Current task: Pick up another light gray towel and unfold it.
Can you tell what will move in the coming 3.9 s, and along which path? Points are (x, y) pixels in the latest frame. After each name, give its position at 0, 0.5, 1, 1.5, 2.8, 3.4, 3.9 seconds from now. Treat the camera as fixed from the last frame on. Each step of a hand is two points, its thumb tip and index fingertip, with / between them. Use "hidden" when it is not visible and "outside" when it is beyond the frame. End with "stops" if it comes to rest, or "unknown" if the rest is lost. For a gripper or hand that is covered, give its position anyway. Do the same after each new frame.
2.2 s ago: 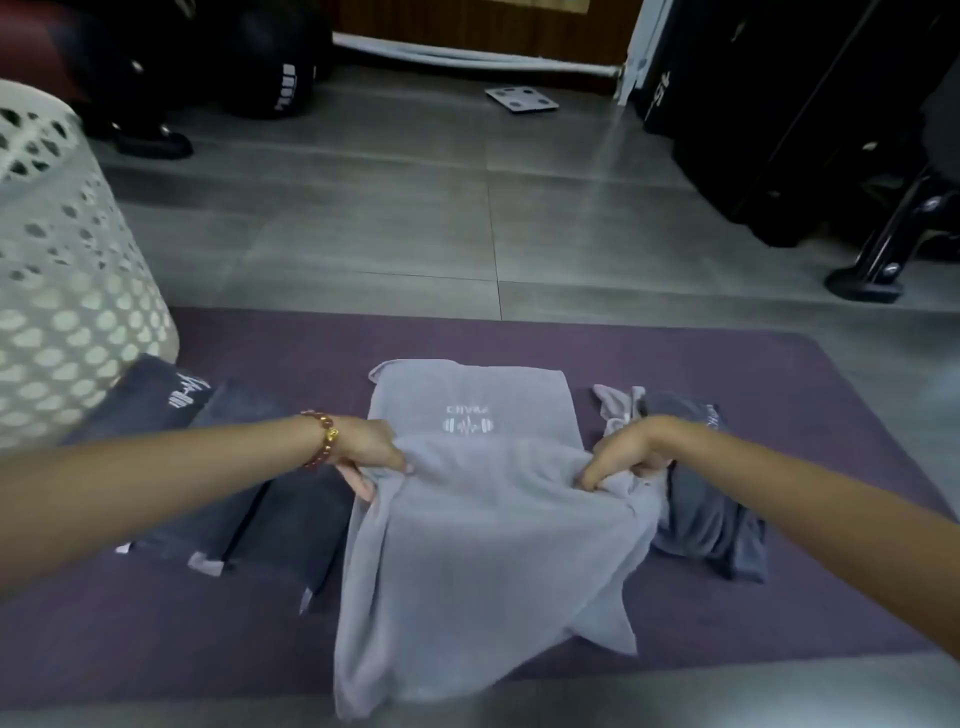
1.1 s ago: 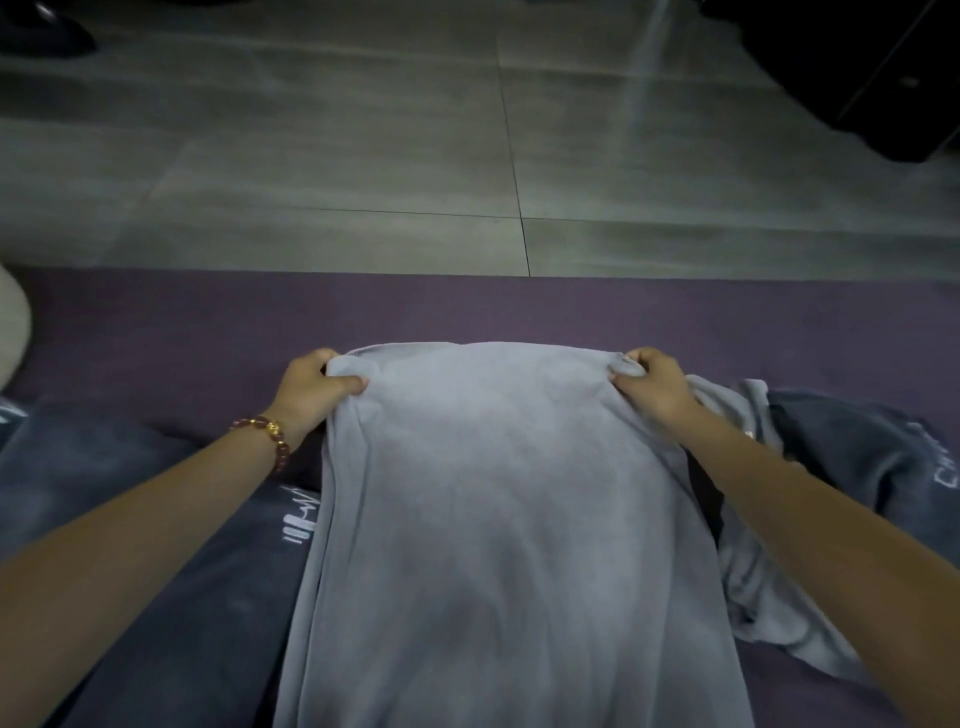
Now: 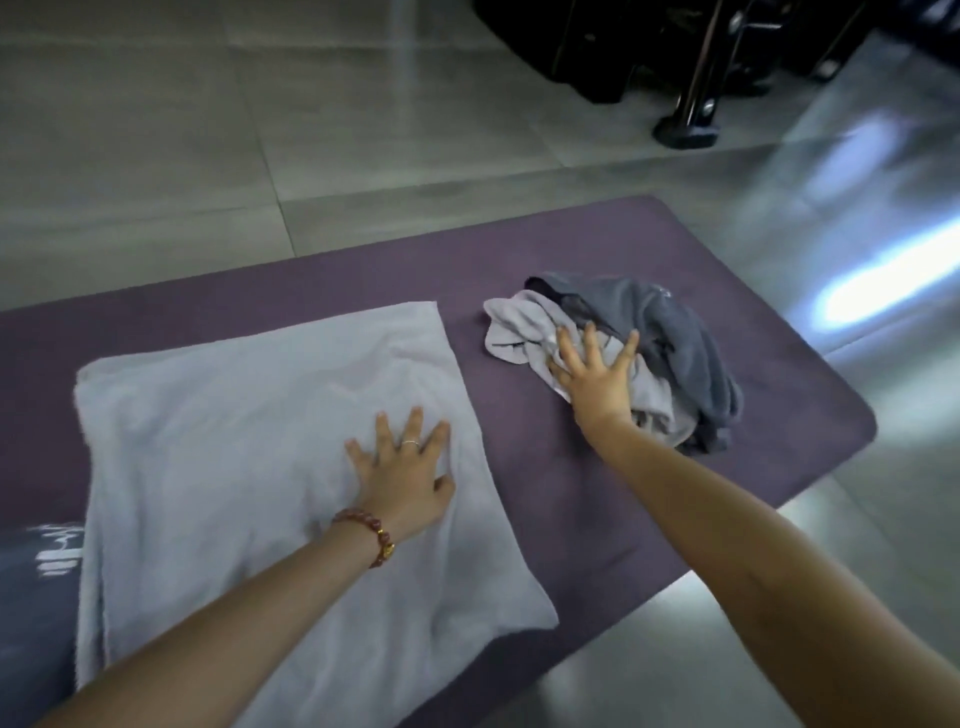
light gray towel: (293, 518) (291, 498) (318, 491) (312, 484) (316, 497) (318, 513) (213, 29)
crumpled light gray towel: (600, 368) (647, 354) stops
crumpled dark gray towel: (675, 342) (671, 287) stops
left hand: (446, 472)/(443, 417) (446, 465)/(445, 415) (131, 392)/(73, 374) (128, 386)/(106, 360) outside outside unknown
right hand: (580, 405)/(547, 342) (508, 367)/(501, 329) (404, 324)/(426, 328) (383, 326)/(386, 319) (517, 261)/(511, 254) (526, 269)/(520, 251) outside

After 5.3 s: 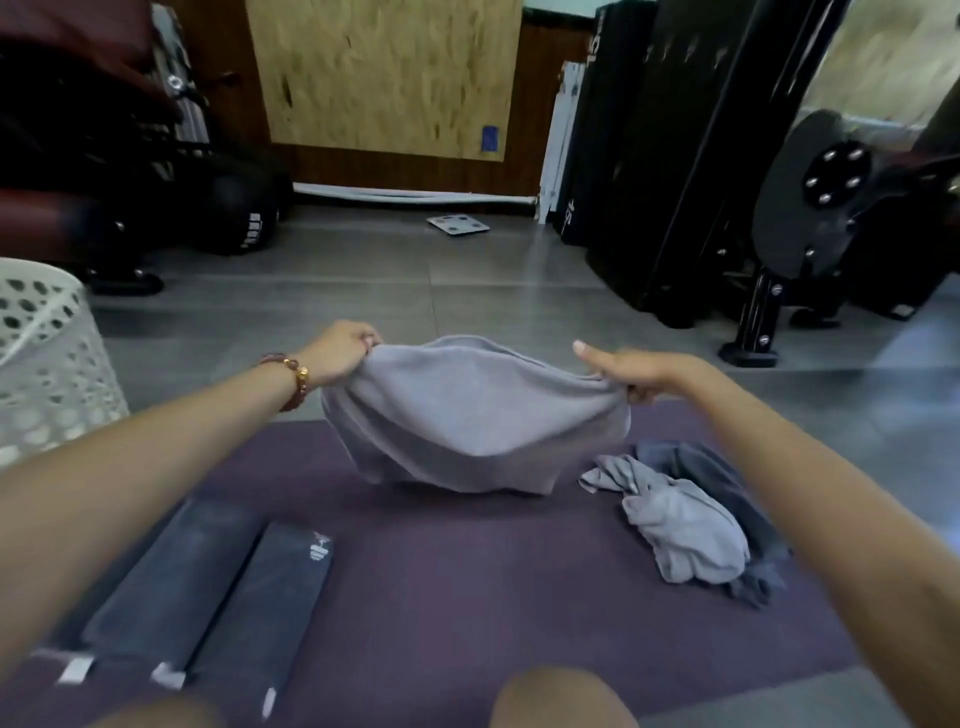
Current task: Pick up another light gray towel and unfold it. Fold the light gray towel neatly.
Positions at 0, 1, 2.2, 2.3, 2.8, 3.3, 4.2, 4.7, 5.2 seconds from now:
light gray towel: (477, 417) (491, 565) (472, 528) (473, 532) (472, 534) (471, 536) (468, 543) (468, 545) (469, 553)
left hand: (321, 365)/(329, 364) (394, 440)/(390, 436) (421, 600)/(427, 578) (412, 625)/(420, 600) (417, 664)/(399, 638) (383, 647)/(384, 647) (372, 664)/(350, 687) (357, 665)/(342, 686) (357, 688)/(364, 681)
right hand: (569, 350)/(605, 399) (564, 436)/(580, 436) (484, 592)/(471, 565) (496, 603)/(484, 572) (600, 630)/(618, 607) (610, 623)/(619, 632) (621, 615)/(624, 621) (612, 623)/(624, 633) (636, 636)/(622, 623)

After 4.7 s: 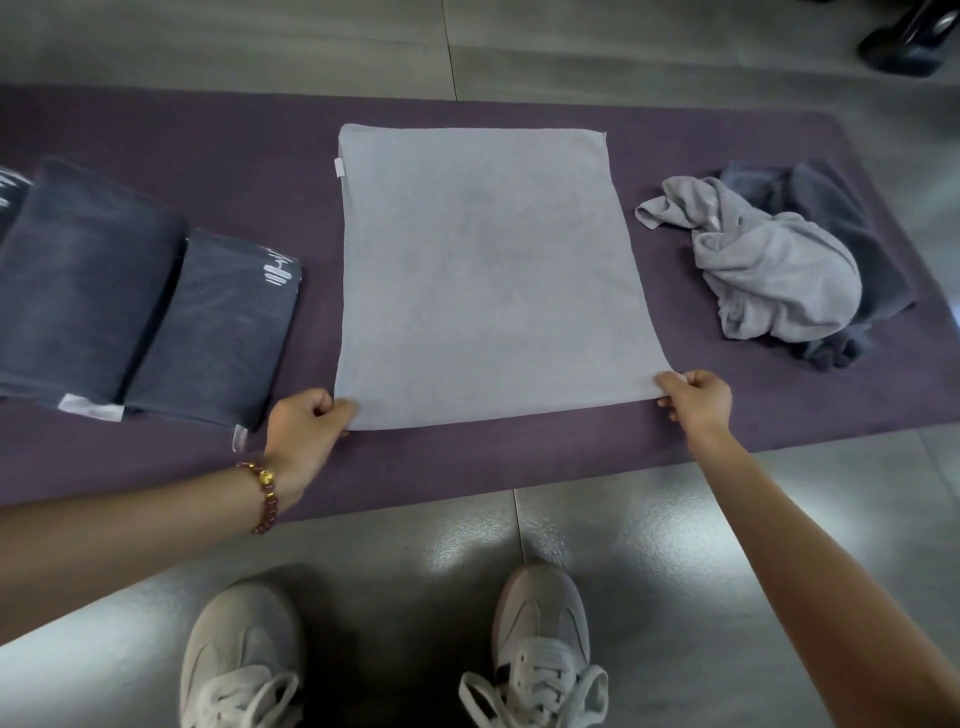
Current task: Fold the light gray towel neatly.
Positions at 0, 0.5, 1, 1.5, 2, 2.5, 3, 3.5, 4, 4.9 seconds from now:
light gray towel: (492, 273) (493, 284) (489, 304) (490, 309) (487, 318) (489, 320) (491, 319) (487, 292) (488, 303) (484, 289)
left hand: (348, 403)/(328, 425) (350, 427)/(357, 422) (414, 454)/(424, 412) (443, 427)/(452, 360) (416, 348)/(416, 299) (406, 241)/(392, 197) (364, 181)/(354, 170) (390, 220)/(404, 218) (371, 189)/(351, 175) (334, 151)/(327, 153)
right hand: (662, 376)/(678, 387) (691, 390)/(676, 376) (548, 408)/(538, 368) (546, 357)/(561, 310) (597, 281)/(630, 255) (576, 221)/(597, 194) (481, 202)/(468, 144) (460, 209)/(448, 195) (453, 243)/(433, 234) (399, 177)/(395, 184)

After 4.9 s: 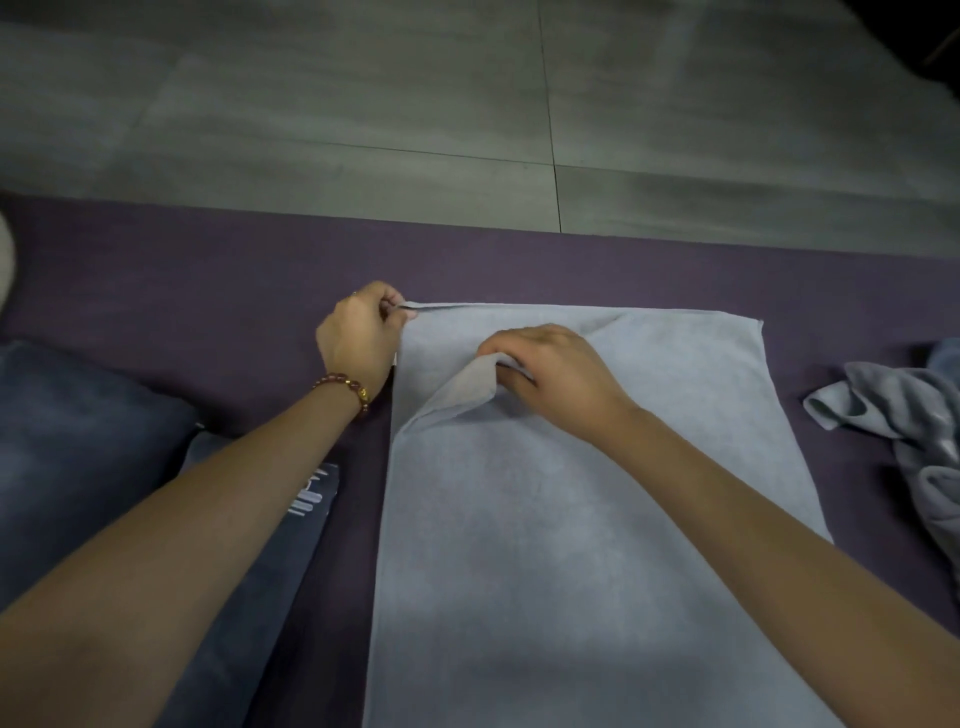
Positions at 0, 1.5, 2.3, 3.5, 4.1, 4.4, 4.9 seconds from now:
light gray towel: (593, 525) (593, 515) (593, 534) (613, 578) (611, 590) (608, 592) (617, 602)
left hand: (407, 303)/(397, 303) (419, 295)/(411, 298) (477, 361)/(474, 315) outside outside outside outside
right hand: (489, 361)/(482, 365) (655, 311)/(657, 309) (707, 362)/(728, 329) outside/(750, 655) outside outside outside

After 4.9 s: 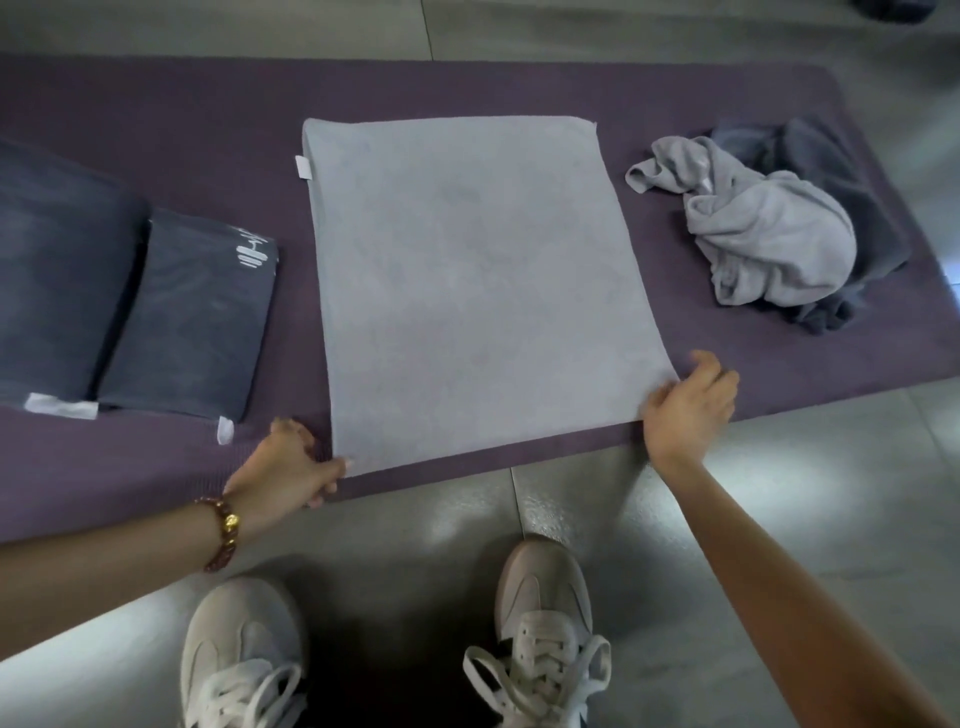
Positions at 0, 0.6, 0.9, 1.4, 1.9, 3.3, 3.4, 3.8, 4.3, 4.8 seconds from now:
light gray towel: (480, 282) (470, 280) (473, 286) (477, 282) (474, 276) (483, 317) (482, 316) (478, 302) stops
left hand: (358, 463)/(317, 452) (395, 473)/(423, 419) (361, 455)/(412, 416) (347, 430)/(395, 422) (352, 403)/(404, 388) (311, 240)/(330, 229) (331, 242)/(333, 237) (316, 202)/(308, 220) (319, 199)/(302, 209) (350, 239)/(323, 209)
right hand: (668, 390)/(692, 362) (647, 403)/(659, 358) (665, 429)/(645, 403) (685, 407)/(662, 390) (670, 404)/(655, 373) (638, 272)/(631, 262) (623, 264)/(630, 262) (641, 223)/(636, 242) (638, 216)/(629, 232) (598, 233)/(636, 234)

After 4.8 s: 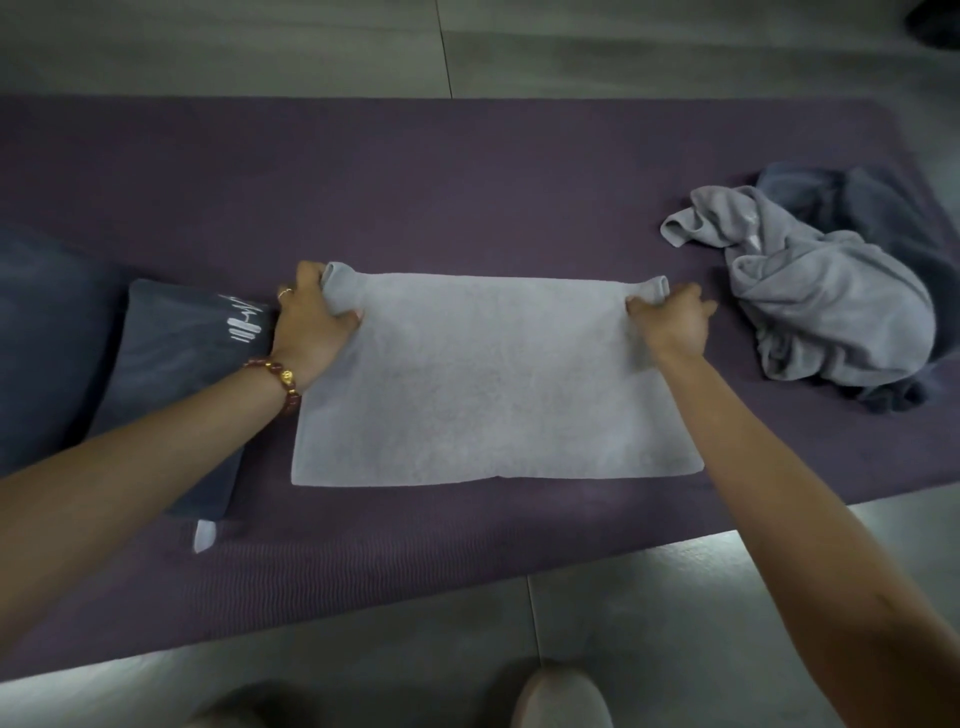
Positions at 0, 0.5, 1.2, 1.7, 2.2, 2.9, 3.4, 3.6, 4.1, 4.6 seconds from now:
light gray towel: (495, 378) (495, 367) (497, 333) (496, 335) (491, 335) (496, 339) (496, 386) stops
left hand: (355, 307)/(326, 272) (339, 267)/(321, 272) (464, 304)/(455, 250) (425, 300)/(403, 247) (367, 424)/(387, 368) (290, 384)/(367, 338) (297, 453)/(347, 371) (328, 343)/(309, 304) (331, 316)/(318, 286) (400, 345)/(381, 272)
right hand: (632, 298)/(675, 297) (649, 291)/(659, 289) (493, 285)/(499, 237) (612, 299)/(638, 251) (624, 422)/(640, 374) (681, 401)/(697, 410) (683, 420)/(697, 424) (662, 351)/(681, 356) (672, 320)/(681, 329) (644, 407)/(658, 395)

